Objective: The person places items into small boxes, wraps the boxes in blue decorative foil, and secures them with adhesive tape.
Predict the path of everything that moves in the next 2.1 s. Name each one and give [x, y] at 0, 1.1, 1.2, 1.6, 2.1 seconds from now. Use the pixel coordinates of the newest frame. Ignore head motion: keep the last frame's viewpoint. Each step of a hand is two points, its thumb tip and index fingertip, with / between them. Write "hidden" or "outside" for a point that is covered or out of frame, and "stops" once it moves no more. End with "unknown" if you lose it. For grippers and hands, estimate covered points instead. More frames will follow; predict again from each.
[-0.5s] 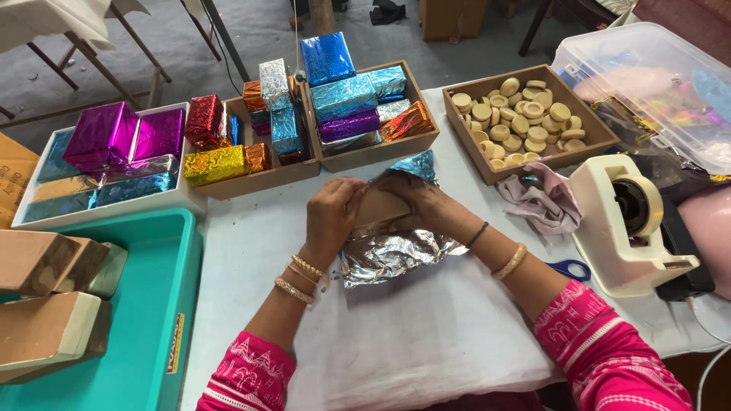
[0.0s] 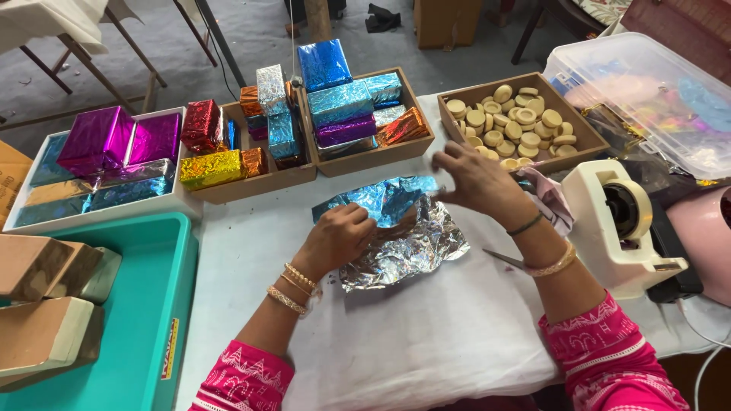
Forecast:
left hand: [372, 230]/[366, 230] [344, 228]/[346, 228] [317, 215]/[325, 214] [320, 227]/[322, 196] [312, 225]/[318, 204]
right hand: [434, 198]/[438, 170] [389, 232]/[372, 216] stops

